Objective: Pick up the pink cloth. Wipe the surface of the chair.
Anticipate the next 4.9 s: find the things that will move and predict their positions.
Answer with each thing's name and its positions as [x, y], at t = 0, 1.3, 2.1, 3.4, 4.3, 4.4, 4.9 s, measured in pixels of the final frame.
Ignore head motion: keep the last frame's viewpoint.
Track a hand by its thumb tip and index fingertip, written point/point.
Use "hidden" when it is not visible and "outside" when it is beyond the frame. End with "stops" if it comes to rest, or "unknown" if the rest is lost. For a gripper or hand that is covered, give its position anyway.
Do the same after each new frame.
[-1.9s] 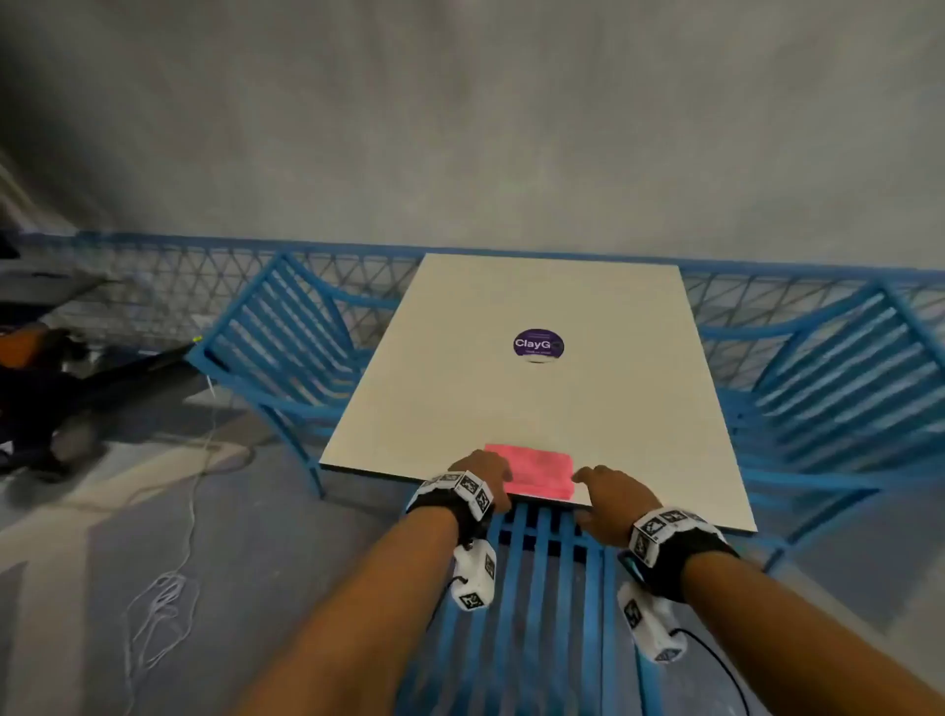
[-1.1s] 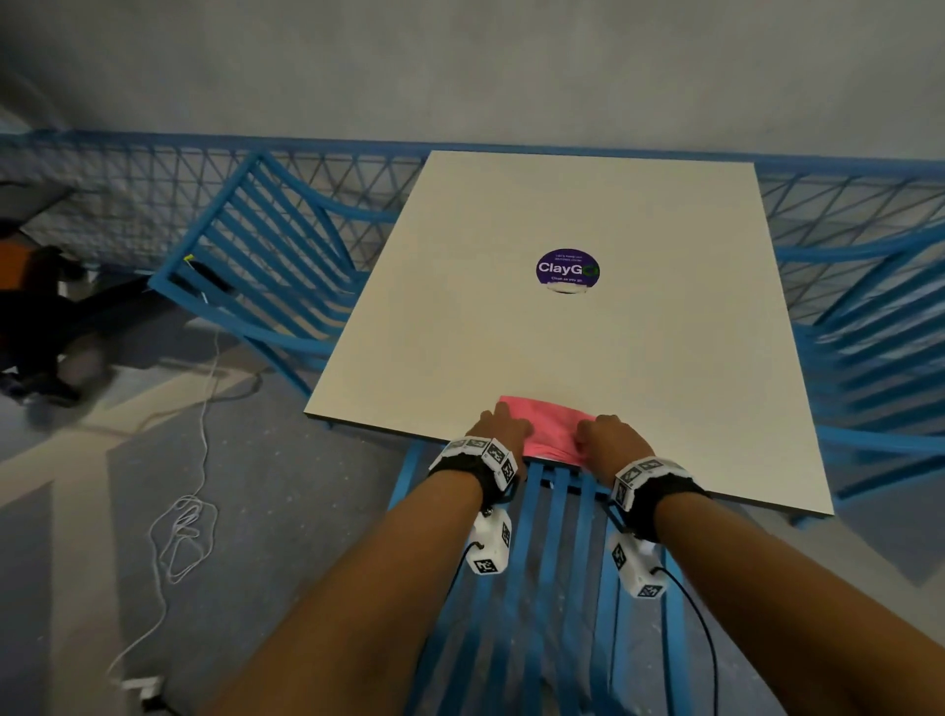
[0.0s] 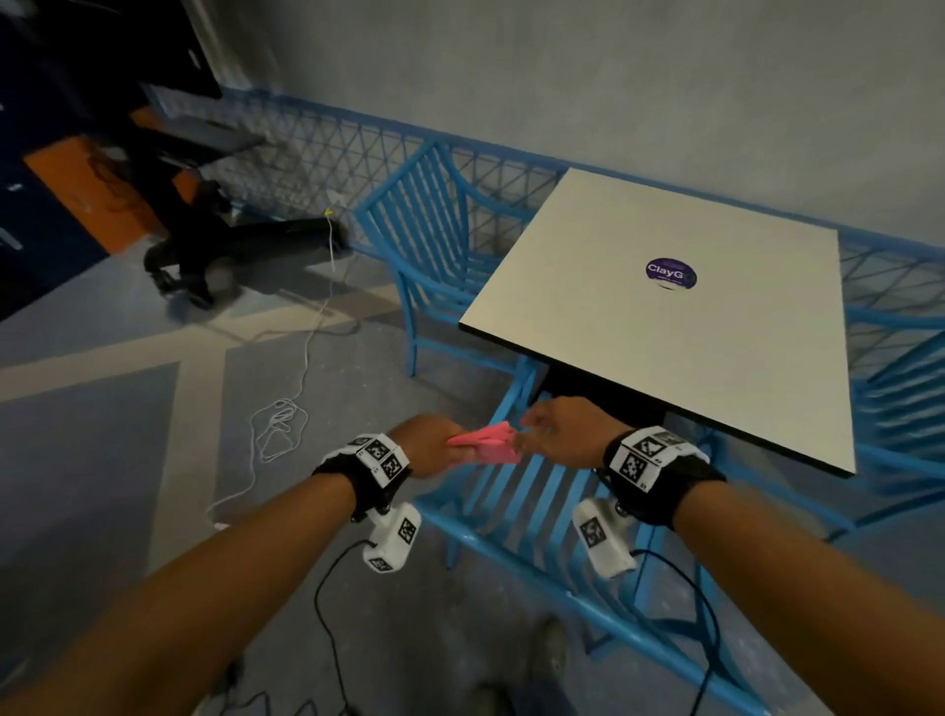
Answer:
pink cloth: [489, 443] [555, 513] [624, 590] [475, 535] [581, 664] [533, 634] [545, 572]
left hand: [476, 451]/[450, 465] [561, 498]/[554, 522] [614, 595]/[600, 622] [489, 516]/[487, 554] [593, 655]/[597, 652] [551, 610]/[542, 616] [555, 603]/[573, 610]
right hand: [515, 438]/[526, 437] [679, 555]/[702, 555] [777, 658]/[795, 654] [701, 601]/[702, 578] [598, 574]/[604, 549] [615, 583]/[621, 555] [699, 633]/[703, 594]

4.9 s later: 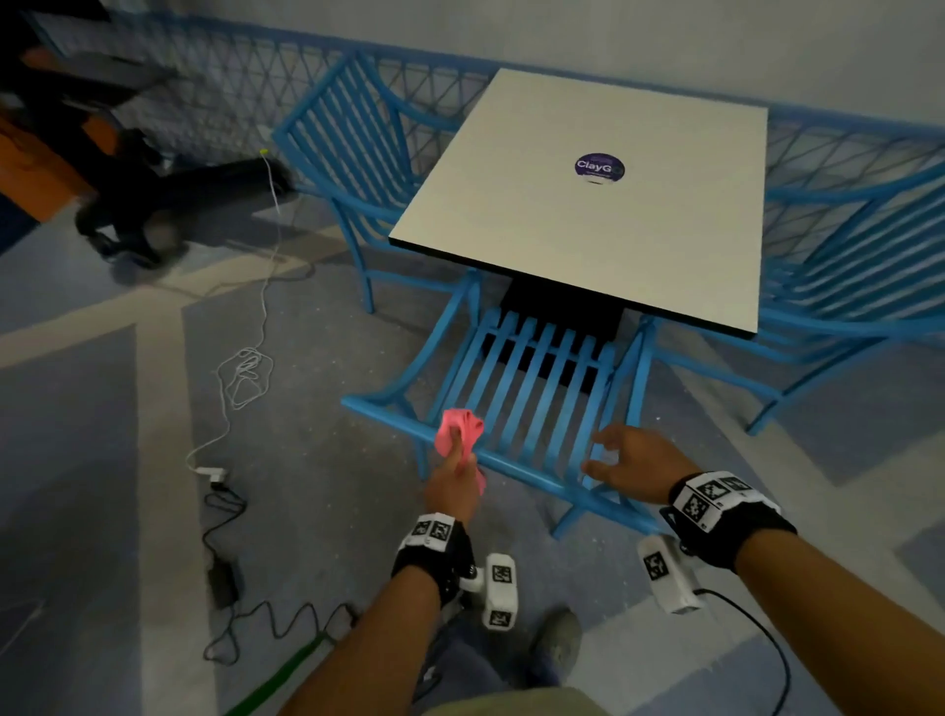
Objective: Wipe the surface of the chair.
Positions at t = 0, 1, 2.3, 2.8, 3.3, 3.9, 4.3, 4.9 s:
pink cloth: [461, 437] [745, 592] [683, 609] [357, 431] [340, 394] [426, 464] [559, 546] [506, 531]
left hand: [472, 462]/[488, 465] [776, 571]/[761, 581] [627, 614]/[641, 594] [351, 445]/[349, 446] [339, 401]/[353, 388] [411, 444]/[419, 452] [550, 525]/[552, 530] [505, 537]/[506, 515]
right hand: [583, 461]/[595, 435] [764, 481]/[767, 480] [778, 482]/[762, 502] [587, 444]/[596, 453] [507, 438]/[511, 438] [508, 437]/[512, 435] [573, 457]/[578, 454] [630, 485]/[630, 481]

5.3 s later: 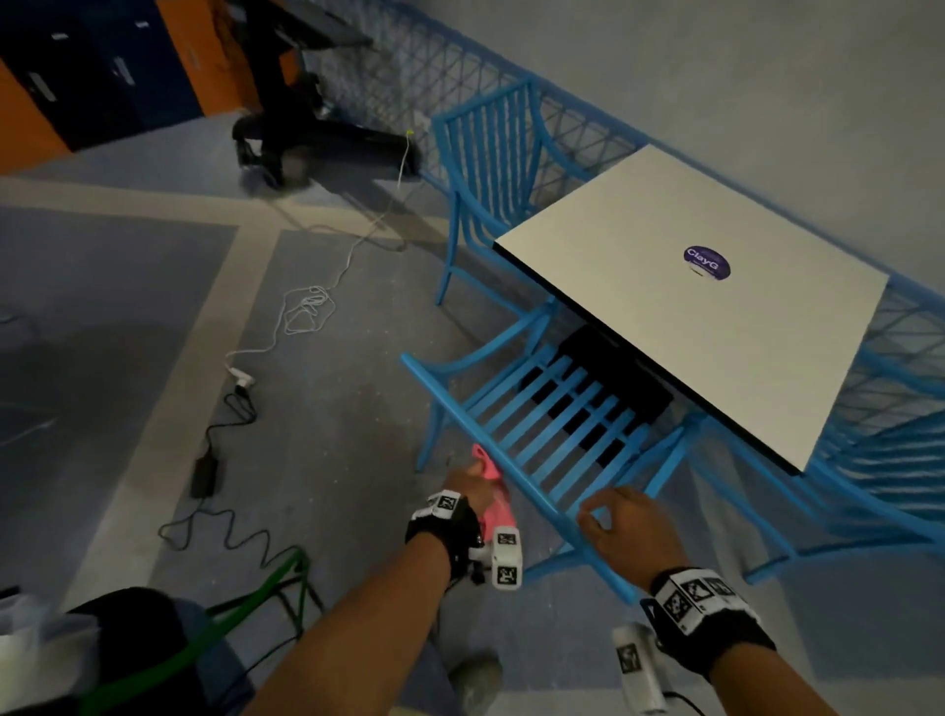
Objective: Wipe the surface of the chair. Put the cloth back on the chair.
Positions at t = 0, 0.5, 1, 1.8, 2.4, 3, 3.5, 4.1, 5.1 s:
pink cloth: [495, 495] [409, 453] [417, 403] [397, 393] [385, 401] [379, 389] [395, 405] [404, 388] [502, 369]
left hand: [494, 456]/[502, 471] [416, 432]/[427, 456] [433, 407]/[435, 402] [380, 398]/[395, 395] [366, 405]/[386, 408] [373, 398]/[384, 392] [395, 394]/[401, 394] [404, 372]/[410, 380] [503, 384]/[503, 386]
right hand: [584, 513]/[585, 512] [474, 452]/[481, 438] [461, 425]/[460, 410] [467, 412]/[457, 402] [462, 408]/[452, 396] [453, 410]/[451, 399] [421, 379]/[428, 373] [423, 382]/[430, 378] [492, 355]/[507, 337]

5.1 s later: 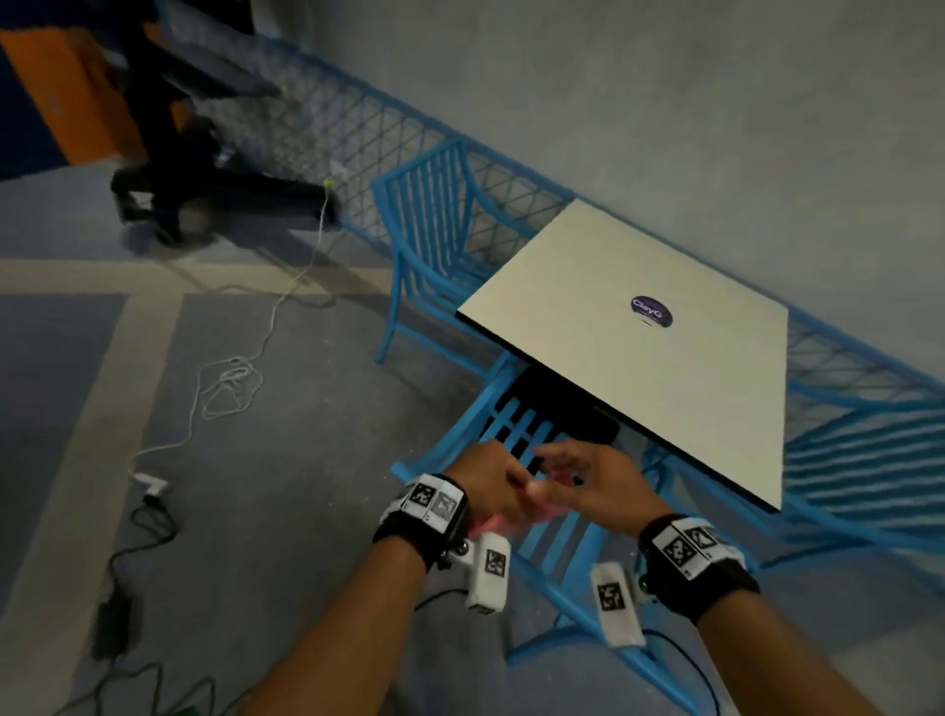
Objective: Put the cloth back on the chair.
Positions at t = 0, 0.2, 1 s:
pink cloth: [537, 495] [589, 497] [647, 419]
left hand: [546, 517]/[534, 508] [609, 504]/[587, 493] [600, 411]/[607, 410]
right hand: [530, 487]/[533, 454] [591, 491]/[588, 476] [678, 422]/[668, 418]

